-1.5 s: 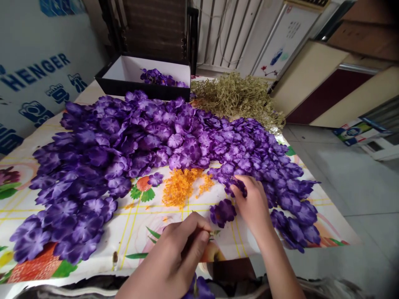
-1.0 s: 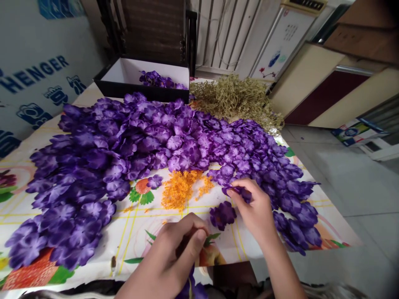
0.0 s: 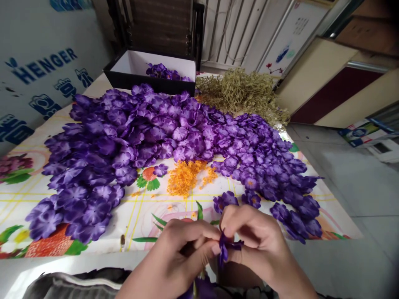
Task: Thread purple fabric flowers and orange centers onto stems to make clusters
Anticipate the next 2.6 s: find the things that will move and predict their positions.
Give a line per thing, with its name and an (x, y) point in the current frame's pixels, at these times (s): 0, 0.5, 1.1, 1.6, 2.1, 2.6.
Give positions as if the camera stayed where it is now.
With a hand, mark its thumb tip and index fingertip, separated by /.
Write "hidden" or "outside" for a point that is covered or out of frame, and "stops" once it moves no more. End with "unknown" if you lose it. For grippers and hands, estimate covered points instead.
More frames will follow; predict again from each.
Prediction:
green branched stem with purple flowers: (198, 287) outside hidden hidden hidden hidden
left hand: (220, 243)/(223, 257) (221, 252)/(220, 265) unknown
right hand: (218, 251)/(227, 245) (221, 261)/(219, 258) unknown

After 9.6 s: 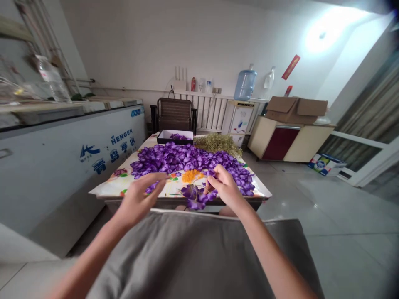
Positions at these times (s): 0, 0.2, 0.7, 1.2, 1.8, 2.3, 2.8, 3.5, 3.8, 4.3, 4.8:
green branched stem with purple flowers: (198, 194) (210, 179) (216, 194) (218, 194) (217, 191) (217, 189) (222, 191) (221, 194) (216, 193) (215, 190) (215, 194)
purple fabric flower with orange center: (211, 174) (223, 165) (228, 178) (231, 186) (235, 187) (238, 182) (240, 181) (228, 190) hidden hidden hidden
left hand: (165, 169)/(168, 166) (195, 163)/(199, 159) (210, 192)/(210, 187) (212, 196)/(213, 196) (207, 196)/(210, 196) (206, 199)/(211, 200) (214, 202)/(219, 203) (212, 201)/(219, 201) (210, 200)/(216, 201) (204, 195)/(208, 200) (206, 196)/(209, 197)
right hand: (203, 175)/(215, 177) (218, 165)/(224, 171) (225, 178)/(226, 182) (227, 186)/(225, 191) (228, 185)/(222, 188) (233, 181)/(225, 186) (237, 180)/(239, 182) (229, 186)/(223, 187) (215, 196)/(215, 196) (216, 186)/(218, 187) (226, 179)/(226, 177)

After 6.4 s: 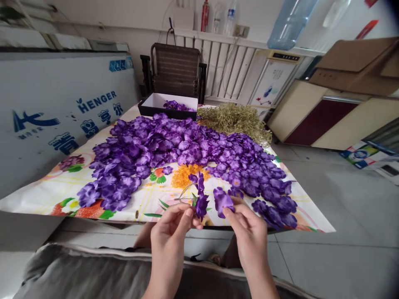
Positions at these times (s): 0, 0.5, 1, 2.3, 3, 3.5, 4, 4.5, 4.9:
green branched stem with purple flowers: (197, 196) (218, 208) (216, 208) (203, 205) (207, 202) (208, 199) (204, 203) (188, 220) (187, 252)
purple fabric flower with orange center: (223, 202) (227, 238) (217, 240) (215, 225) (203, 229) (206, 224) (196, 228) (185, 231) (184, 231)
left hand: (194, 209)/(192, 206) (219, 236)/(224, 242) (213, 235)/(219, 243) (200, 221)/(202, 220) (198, 219)/(195, 211) (200, 216)/(197, 204) (198, 225)/(195, 215) (184, 236)/(191, 231) (177, 240)/(184, 249)
right hand: (224, 208)/(223, 215) (229, 244)/(226, 252) (222, 236)/(216, 215) (208, 232)/(211, 231) (211, 233)/(204, 245) (213, 233)/(206, 239) unknown

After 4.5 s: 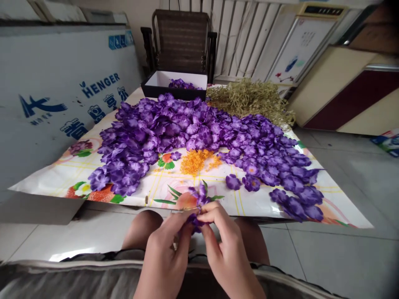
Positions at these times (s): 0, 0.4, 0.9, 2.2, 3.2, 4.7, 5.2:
green branched stem with purple flowers: (198, 208) (199, 242) (197, 222) (213, 215) (195, 229) (198, 229) (188, 257)
purple fabric flower with orange center: (197, 223) (198, 221) (193, 209) hidden hidden hidden hidden
left hand: (195, 224)/(202, 220) (187, 228)/(196, 238) (188, 219)/(193, 233) (183, 250)/(210, 240) (171, 222)/(173, 211) (141, 195)/(138, 185) unknown
right hand: (209, 223)/(200, 227) (199, 224)/(203, 228) (204, 217)/(203, 213) (209, 218)/(216, 199) (195, 216)/(195, 201) (207, 215)/(199, 204) (196, 239)/(192, 228)

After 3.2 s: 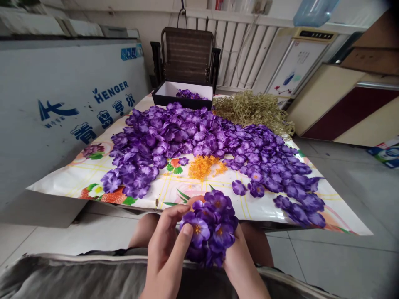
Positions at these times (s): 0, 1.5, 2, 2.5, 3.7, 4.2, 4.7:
green branched stem with purple flowers: (209, 228) (212, 228) (205, 253) outside (254, 287) (253, 298) outside
left hand: (190, 220)/(190, 211) (160, 196)/(155, 187) unknown
right hand: (207, 217)/(206, 203) (221, 215)/(211, 205) (215, 235)/(208, 227) outside/(212, 273) (263, 250)/(257, 247) (242, 264)/(239, 260) (230, 284)/(230, 262)

